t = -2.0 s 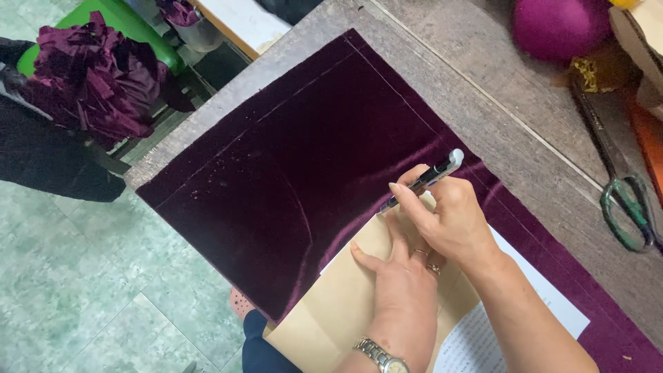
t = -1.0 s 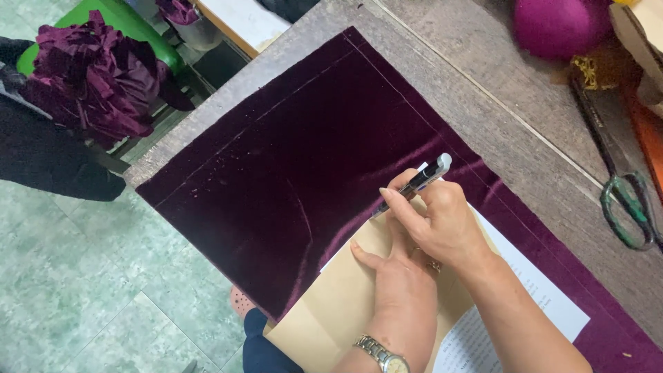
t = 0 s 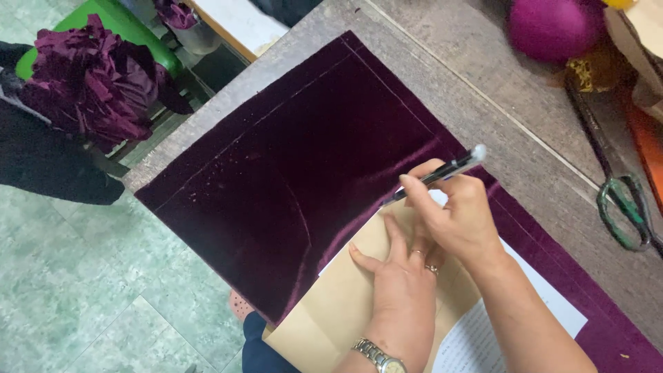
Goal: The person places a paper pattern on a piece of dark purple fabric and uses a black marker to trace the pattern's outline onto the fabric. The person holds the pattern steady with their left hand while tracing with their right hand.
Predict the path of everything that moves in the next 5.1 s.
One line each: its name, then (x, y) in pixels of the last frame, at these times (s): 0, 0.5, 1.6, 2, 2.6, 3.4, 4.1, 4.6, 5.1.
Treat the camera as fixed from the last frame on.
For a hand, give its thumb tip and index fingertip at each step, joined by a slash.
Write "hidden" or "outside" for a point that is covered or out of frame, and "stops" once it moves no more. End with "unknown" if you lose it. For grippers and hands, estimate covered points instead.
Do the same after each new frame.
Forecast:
black marker pen with silver end: (437, 174) (436, 180) (438, 174) (454, 163) (461, 154) (490, 247) (497, 247) (488, 164) (466, 163)
left hand: (417, 297)/(424, 268) (413, 300)/(423, 266) (423, 299)/(431, 261) (425, 281)/(446, 247) (421, 276)/(442, 241) (430, 328)/(437, 216) (427, 314)/(437, 216) (426, 312)/(434, 217) (426, 314)/(439, 219)
right hand: (406, 179)/(408, 198) (409, 186)/(410, 197) (413, 179)/(415, 188) (429, 166)/(426, 174) (435, 159)/(438, 174) (451, 251)/(463, 235) (472, 247)/(470, 228) (464, 162)/(452, 168) (442, 162)/(438, 173)

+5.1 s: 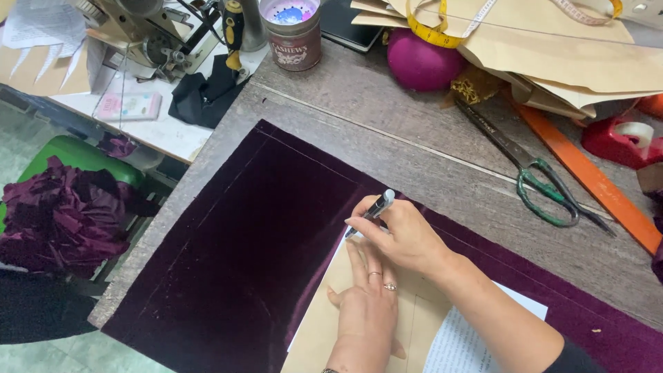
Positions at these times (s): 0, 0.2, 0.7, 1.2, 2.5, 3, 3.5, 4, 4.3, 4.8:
black marker pen with silver end: (372, 212) (371, 213) (377, 206) (392, 214) (393, 216) (414, 218) (430, 216) (436, 215) (438, 215) (471, 261)
left hand: (402, 351)/(386, 256) (403, 352)/(384, 255) (402, 354)/(381, 256) (405, 351)/(381, 253) (404, 353)/(387, 258) (404, 354)/(395, 254) (378, 325)/(406, 249) (374, 301)/(406, 245) (376, 299)/(407, 244) (363, 296)/(408, 244)
right hand: (351, 219)/(354, 227) (349, 221)/(353, 229) (355, 212)/(359, 219) (373, 217)/(371, 224) (373, 219)/(372, 226) (393, 223)/(393, 228) (407, 221)/(409, 228) (414, 220)/(416, 225) (416, 219)/(417, 226) (453, 249)/(434, 241)

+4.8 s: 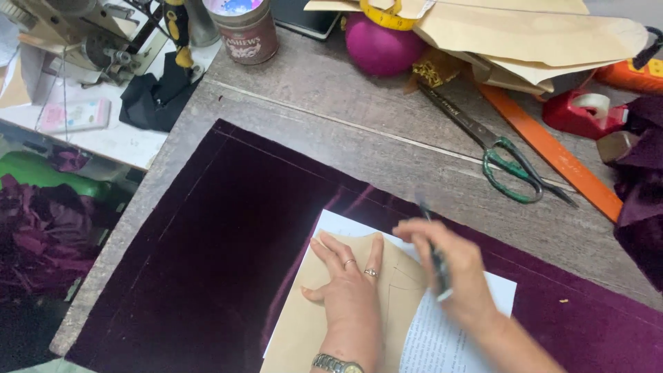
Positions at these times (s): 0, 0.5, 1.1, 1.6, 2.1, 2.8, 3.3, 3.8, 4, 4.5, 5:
black marker pen with silver end: (434, 249) (413, 279) (431, 269) (418, 213) (409, 214) (424, 209) (417, 217) (411, 219) (412, 218) (416, 219) (434, 222)
left hand: (336, 292)/(378, 235) (376, 343)/(366, 249) (373, 301)/(385, 253) (367, 290)/(386, 253) (369, 291)/(387, 252) (371, 293)/(387, 255) stops
right hand: (416, 238)/(398, 232) (384, 294)/(386, 272) (424, 277)/(402, 250) (397, 212)/(393, 217) (388, 215)/(384, 220) (402, 207)/(399, 215) (396, 215)/(394, 220) (391, 218)/(387, 224) (392, 216)/(390, 224) (396, 216)/(395, 224) (411, 217)/(407, 225)

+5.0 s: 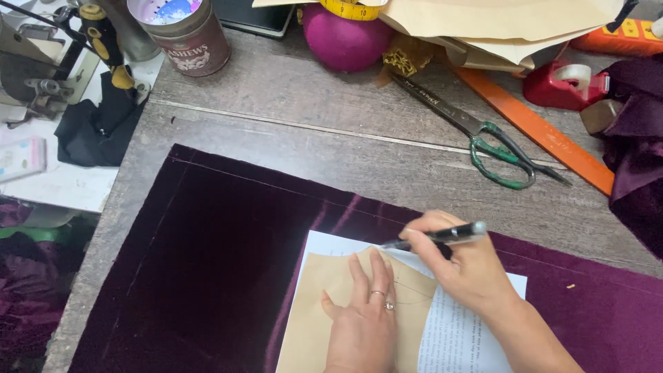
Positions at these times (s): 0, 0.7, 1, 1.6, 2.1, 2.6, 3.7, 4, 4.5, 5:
black marker pen with silver end: (435, 236) (460, 266) (440, 255) (430, 251) stops
left hand: (378, 313)/(386, 265) (384, 340)/(387, 267) (384, 334)/(386, 266) (385, 328)/(387, 265) (385, 329)/(387, 265) (385, 327)/(388, 266) (383, 327)/(393, 266) (374, 311)/(392, 266) (366, 309)/(390, 266) (380, 315)/(392, 269)
right hand: (410, 235)/(406, 241) (435, 262)/(430, 272) (418, 254)/(409, 251) (407, 250)/(401, 248) (408, 249)/(403, 249) (408, 248)/(403, 248) (411, 249)/(407, 253) (402, 252)/(404, 254) stops

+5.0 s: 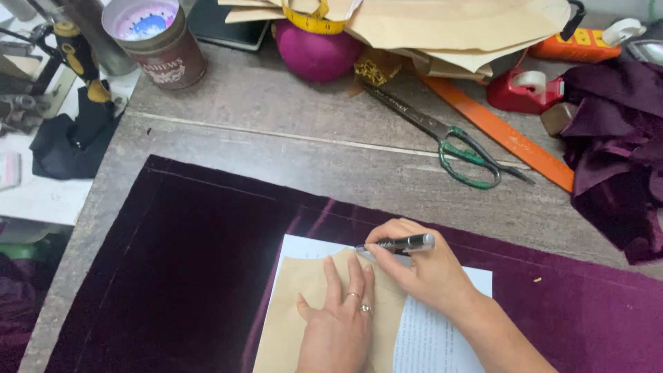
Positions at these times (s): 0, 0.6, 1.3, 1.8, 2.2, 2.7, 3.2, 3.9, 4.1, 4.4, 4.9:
black marker pen with silver end: (396, 246) (410, 249) (428, 254) (414, 250) (445, 262) (456, 269) (463, 271) (474, 280) (471, 305) (458, 327) (457, 315)
left hand: (357, 315)/(367, 269) (375, 371)/(378, 278) (369, 357)/(393, 284) (376, 370)/(396, 283) (373, 369)/(396, 285) (373, 365)/(399, 284) (376, 372)/(400, 284) (376, 371)/(403, 285) outside/(404, 286) stops
right hand: (372, 246)/(368, 248) (385, 251)/(382, 255) (404, 257)/(402, 262) (389, 253)/(387, 256) (420, 266)/(415, 270) (431, 271)/(428, 278) (439, 275)/(435, 281) (445, 281)/(444, 288) (439, 305)/(438, 308) (428, 328)/(428, 333) (429, 317)/(429, 322)

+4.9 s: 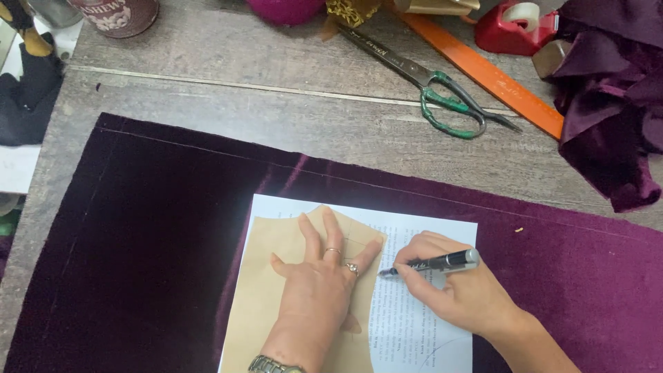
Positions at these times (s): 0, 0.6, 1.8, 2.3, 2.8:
black marker pen with silver end: (430, 264) (438, 243) (437, 283) (456, 265) (457, 260)
right hand: (401, 268)/(401, 273) (406, 244)/(407, 250) (422, 283)/(402, 265) (437, 258)/(417, 252) (439, 253)/(419, 247)

